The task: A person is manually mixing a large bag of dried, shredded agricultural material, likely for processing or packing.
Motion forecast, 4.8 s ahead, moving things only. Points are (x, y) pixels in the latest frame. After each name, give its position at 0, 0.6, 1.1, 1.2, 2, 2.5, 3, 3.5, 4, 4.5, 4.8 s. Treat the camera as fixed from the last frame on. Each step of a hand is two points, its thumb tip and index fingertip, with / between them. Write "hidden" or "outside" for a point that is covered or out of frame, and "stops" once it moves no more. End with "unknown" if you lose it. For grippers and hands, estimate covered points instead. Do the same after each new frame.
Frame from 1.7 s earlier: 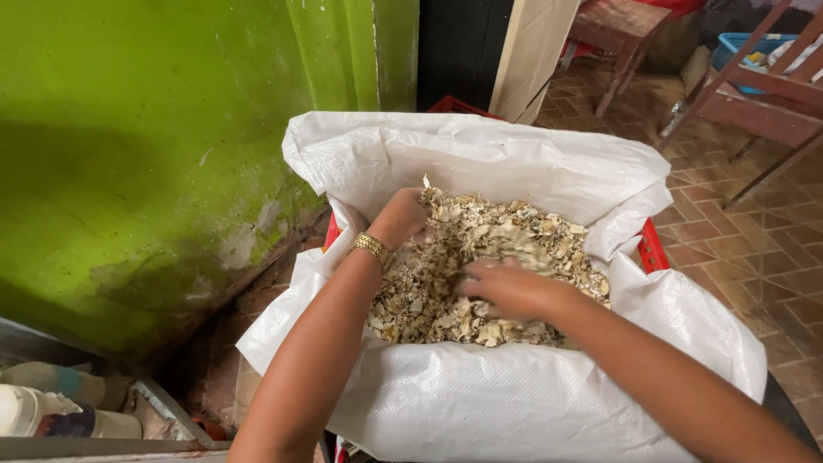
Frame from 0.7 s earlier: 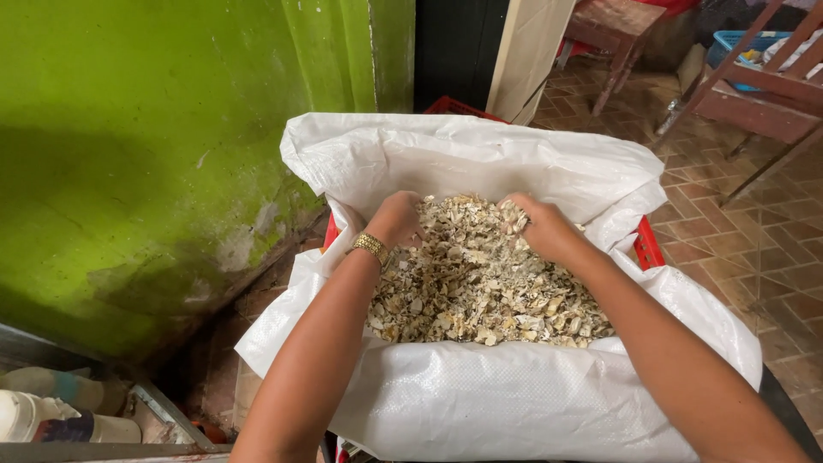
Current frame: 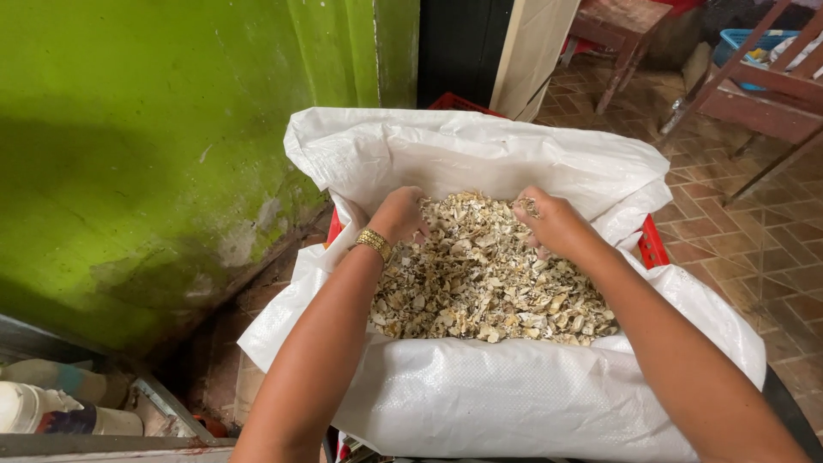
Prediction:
left hand: (420, 213)/(426, 197) (429, 201)/(424, 218) (435, 284)/(417, 278) (457, 298)/(433, 294) (504, 239)/(492, 237) (486, 220)/(461, 220) (486, 211)/(473, 219) (480, 209)/(490, 222) (484, 207)/(484, 217) (483, 204)/(481, 225) (463, 207)/(472, 204)
right hand: (517, 212)/(515, 205) (447, 336)/(422, 314) (482, 278)/(462, 258) (490, 269)/(469, 243) (498, 221)/(487, 203) (494, 218)/(487, 200) (498, 229)/(488, 209) (483, 215)/(490, 212) (491, 212)/(483, 199) (498, 198)/(491, 201) (503, 200)/(490, 192)

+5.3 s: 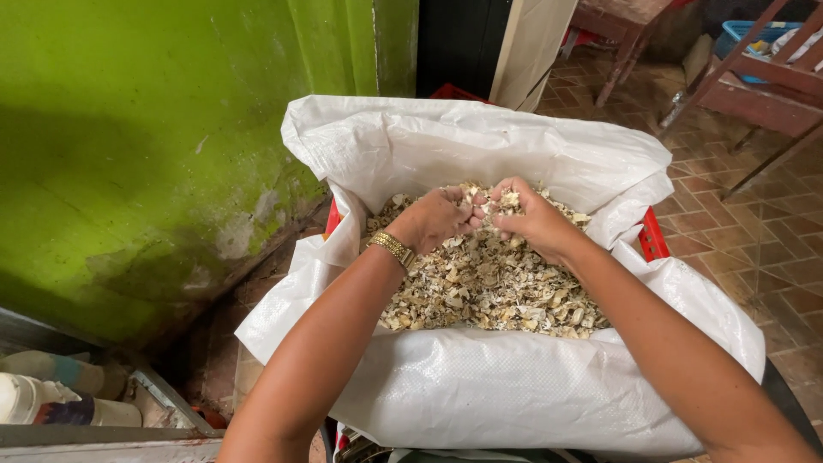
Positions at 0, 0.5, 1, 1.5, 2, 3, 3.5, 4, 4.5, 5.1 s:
left hand: (473, 207)/(469, 194) (477, 213)/(466, 224) (451, 227)/(454, 224) (456, 223)/(454, 224) (450, 202)/(450, 200) (493, 316)/(464, 287) (478, 230)/(451, 225) (452, 230)/(452, 232) (478, 227)/(461, 218) (478, 220)/(462, 217)
right hand: (499, 224)/(495, 201) (500, 190)/(502, 193) (510, 234)/(486, 217) (513, 225)/(505, 207) (473, 284)/(463, 284) (492, 295)/(465, 274) (485, 220)/(485, 198) (512, 212)/(507, 192) (509, 224)/(499, 201) (491, 222)/(489, 204)

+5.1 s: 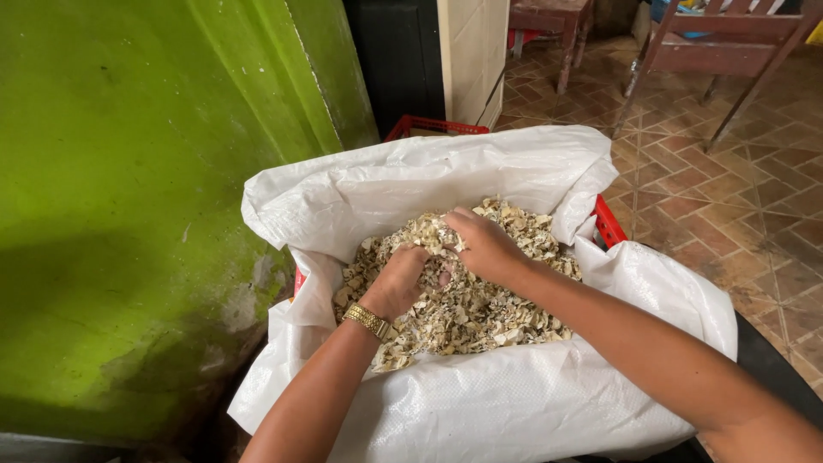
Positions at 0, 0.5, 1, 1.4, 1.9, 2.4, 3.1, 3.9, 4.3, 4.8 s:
left hand: (432, 252)/(422, 250) (434, 250)/(424, 248) (442, 243)/(450, 252) (441, 230)/(435, 233) (436, 237)/(440, 253) (426, 233)/(432, 234) (424, 241)/(409, 231) (427, 238)/(424, 236) (428, 225)/(430, 253) (430, 232)/(428, 232)
right hand: (451, 248)/(445, 231) (436, 253)/(439, 234) (439, 239)/(442, 237) (457, 245)/(438, 221) (457, 252)/(443, 220) (440, 235)/(417, 215) (450, 240)/(450, 209) (452, 226)/(460, 236) (456, 222)/(462, 227) (462, 245)/(450, 230)

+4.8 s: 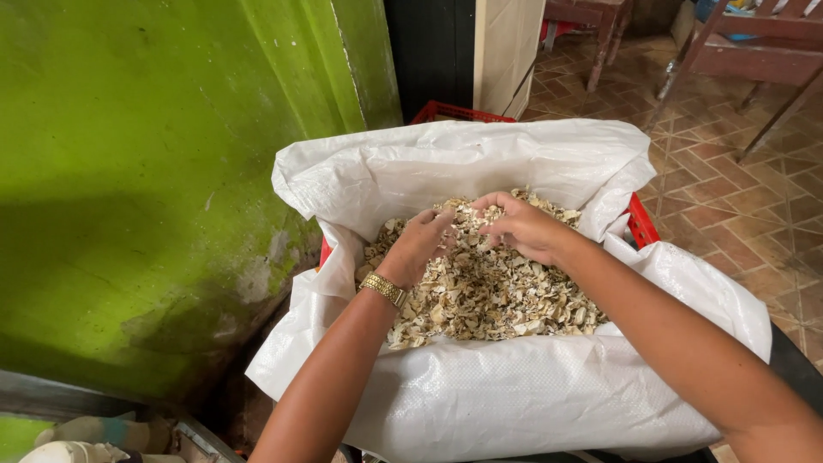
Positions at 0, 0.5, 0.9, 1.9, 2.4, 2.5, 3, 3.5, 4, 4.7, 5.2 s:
pile of dried beige shredded chips: (477, 268) (479, 268) (489, 267) (501, 262) stops
left hand: (455, 217)/(452, 218) (436, 202)/(446, 225) (408, 179)/(408, 184) (430, 210)/(428, 213) (454, 202)/(464, 226) (456, 201)/(471, 221) (424, 234)/(425, 224) (442, 234)/(439, 232) (441, 226)/(446, 239) (430, 211)/(437, 221) (435, 232)/(438, 232)
right hand: (487, 232)/(475, 216) (479, 224)/(471, 226) (428, 312)/(410, 302) (462, 312)/(447, 275) (457, 216)/(457, 212) (448, 205)/(455, 209) (439, 233)/(432, 187) (461, 232)/(445, 214) (459, 231)/(453, 211) (464, 227)/(462, 228) (528, 295)/(506, 242)

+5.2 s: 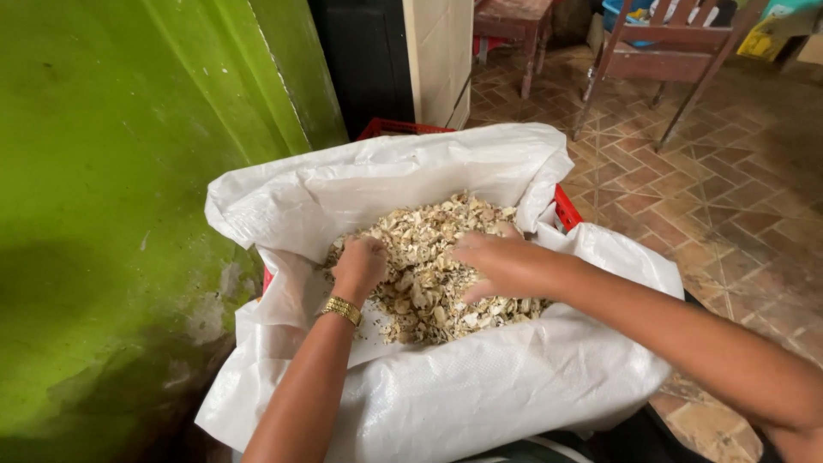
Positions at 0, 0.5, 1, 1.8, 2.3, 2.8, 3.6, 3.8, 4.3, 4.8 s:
left hand: (378, 248)/(382, 247) (368, 258)/(368, 266) (370, 260)/(376, 268) (369, 236)/(357, 233) (383, 246)/(363, 242) (382, 302)/(385, 274) (365, 240)/(371, 257) (393, 227)/(365, 247) (374, 234)/(363, 237) (365, 243)/(347, 232)
right hand: (465, 296)/(439, 249) (541, 438)/(547, 409) (516, 417)/(519, 413) (480, 237)/(465, 217) (476, 314)/(500, 293) (397, 273)/(419, 285) (390, 253)/(393, 226) (387, 257)/(401, 227) (393, 220)/(418, 232) (416, 237)/(414, 217)

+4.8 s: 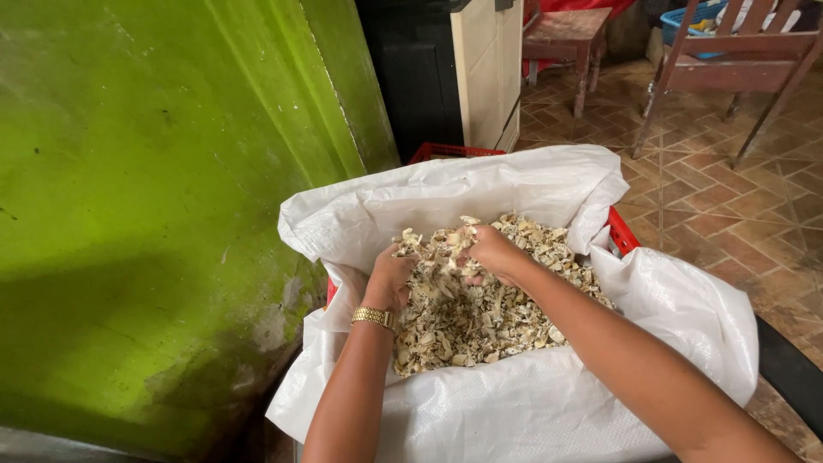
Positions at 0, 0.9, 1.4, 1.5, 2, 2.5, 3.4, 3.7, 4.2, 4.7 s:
left hand: (416, 258)/(399, 248) (423, 258)/(425, 267) (416, 249)/(404, 252) (416, 250)/(408, 253) (429, 260)/(418, 257) (428, 238)/(419, 251) (446, 244)/(414, 259) (429, 256)/(404, 258) (441, 248)/(414, 256) (426, 260)/(406, 256)
right hand: (463, 252)/(462, 234) (451, 238)/(464, 240) (458, 241)/(467, 230) (453, 245)/(463, 235) (497, 232)/(516, 226) (483, 237)/(495, 225) (436, 253)/(472, 251) (443, 259)/(471, 240) (443, 241)/(479, 246) (470, 250)/(485, 245)

